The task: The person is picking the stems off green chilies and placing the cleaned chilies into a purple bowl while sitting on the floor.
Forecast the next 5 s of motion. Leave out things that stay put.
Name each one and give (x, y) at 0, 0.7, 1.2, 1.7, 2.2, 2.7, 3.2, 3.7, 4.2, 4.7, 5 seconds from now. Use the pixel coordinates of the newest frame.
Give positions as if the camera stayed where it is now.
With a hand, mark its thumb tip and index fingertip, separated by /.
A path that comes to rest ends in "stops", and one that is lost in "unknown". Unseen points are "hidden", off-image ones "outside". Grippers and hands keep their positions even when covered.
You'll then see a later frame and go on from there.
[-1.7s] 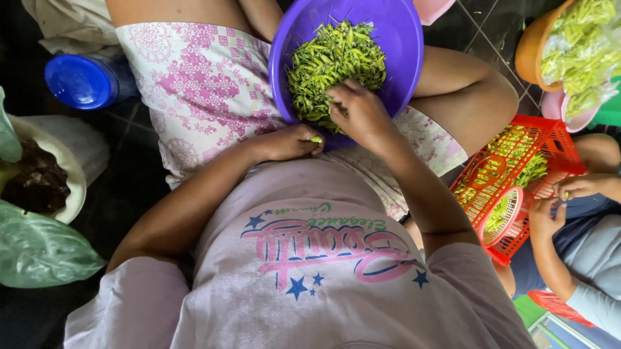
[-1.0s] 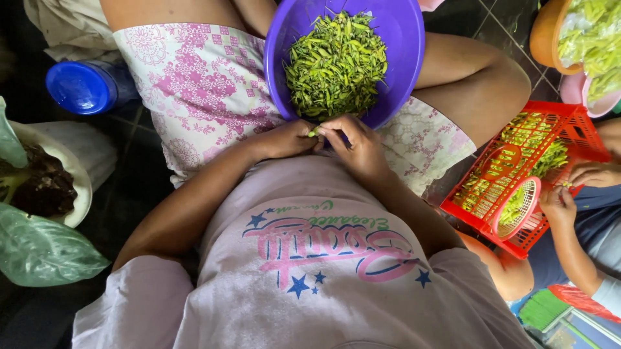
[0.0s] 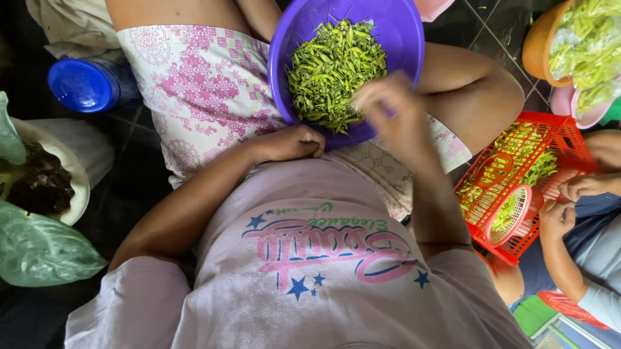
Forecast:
small bunch of green chilies: hidden hidden hidden hidden hidden hidden (368, 88) (324, 129) (333, 138) (317, 138) (318, 142)
right hand: (360, 100)/(356, 96) (325, 102)/(319, 81) (382, 48)/(386, 16) (318, 105)/(314, 97) (362, 26)/(356, 8) (348, 111)/(342, 103) (378, 88)/(365, 78) (330, 134)/(329, 124) (336, 142)/(336, 134) (323, 140)/(325, 137) (322, 144)/(321, 142)

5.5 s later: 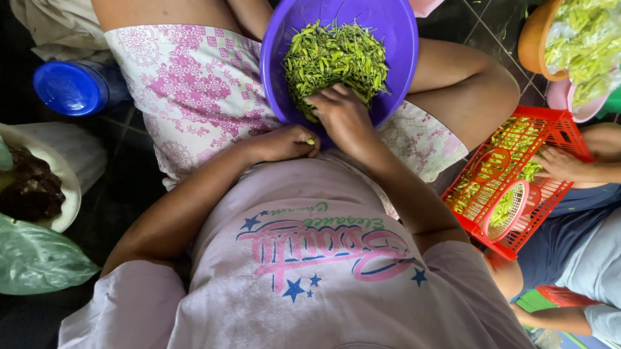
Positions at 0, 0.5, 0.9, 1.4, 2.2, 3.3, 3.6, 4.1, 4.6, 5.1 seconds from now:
green chili: hidden (328, 129) (313, 139) (312, 141) hidden hidden hidden hidden hidden hidden
green chili: hidden hidden hidden hidden hidden (344, 92) (347, 101) (321, 130) (318, 133) hidden
left hand: (313, 148)/(306, 159) (313, 150)/(311, 161) (312, 152)/(311, 159) (311, 152)/(308, 159) (310, 149)/(304, 158) (312, 150)/(308, 160) (313, 149)/(309, 160) (316, 150)/(316, 159) (319, 147)/(319, 151) (314, 147)/(313, 156)
right hand: (317, 111)/(309, 100) (333, 127)/(329, 120) (320, 144)/(318, 138) (317, 148)/(312, 145) (332, 118)/(329, 108) (347, 106)/(338, 86) (351, 111)/(350, 104) (322, 136)/(322, 125) (325, 133)/(322, 133) (323, 148)/(321, 145)

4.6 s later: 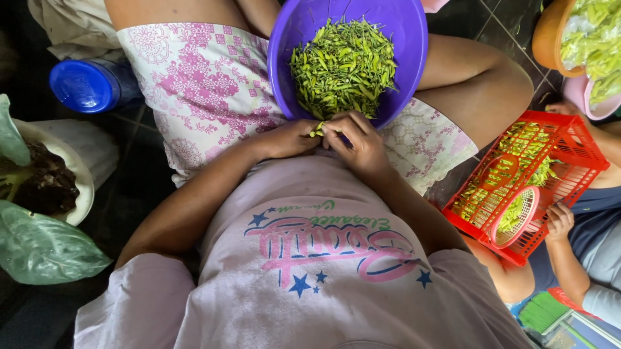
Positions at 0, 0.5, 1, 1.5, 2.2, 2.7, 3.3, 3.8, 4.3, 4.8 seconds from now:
left hand: (321, 141)/(321, 145) (316, 141)/(316, 150) (317, 144)/(312, 153) (316, 145)/(313, 154) (314, 146)/(311, 156) (315, 144)/(314, 151) (315, 149)/(313, 155) (316, 149)/(319, 151) (314, 144)/(321, 151) (317, 145)/(328, 143)
right hand: (328, 126)/(324, 127) (325, 141)/(323, 138) (355, 117)/(355, 109) (329, 132)/(326, 128) (323, 135)/(320, 133) (341, 104)/(344, 69) (312, 142)/(307, 135) (316, 135)/(315, 123) (351, 42)/(342, 36) (337, 105)/(336, 98)

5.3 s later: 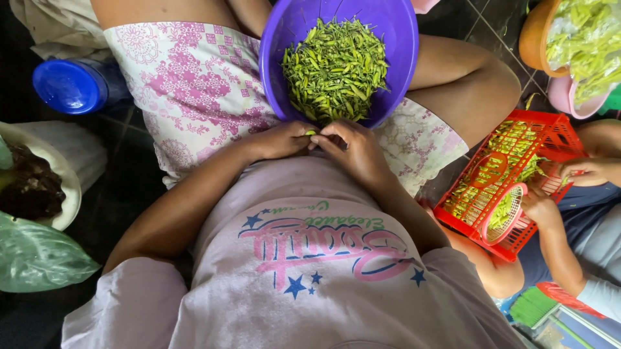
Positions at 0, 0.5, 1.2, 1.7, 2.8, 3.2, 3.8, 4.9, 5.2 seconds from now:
right hand: (317, 140)/(321, 136) (318, 140)/(318, 134) (317, 103)/(317, 101) (347, 99)/(350, 86) (315, 135)/(318, 134) (317, 137)/(318, 138) (312, 109)/(307, 103) (317, 135)/(314, 136) (313, 136)/(313, 131)

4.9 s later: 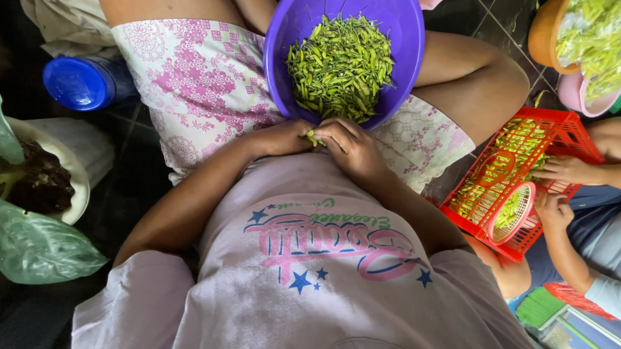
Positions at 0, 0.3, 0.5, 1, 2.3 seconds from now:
pink plastic bowl: (431, 4) (431, 4) (431, 4) (431, 4) outside
right hand: (319, 134)/(315, 134) (314, 134)/(314, 129) (315, 136)/(318, 133) (341, 99)/(340, 80) outside

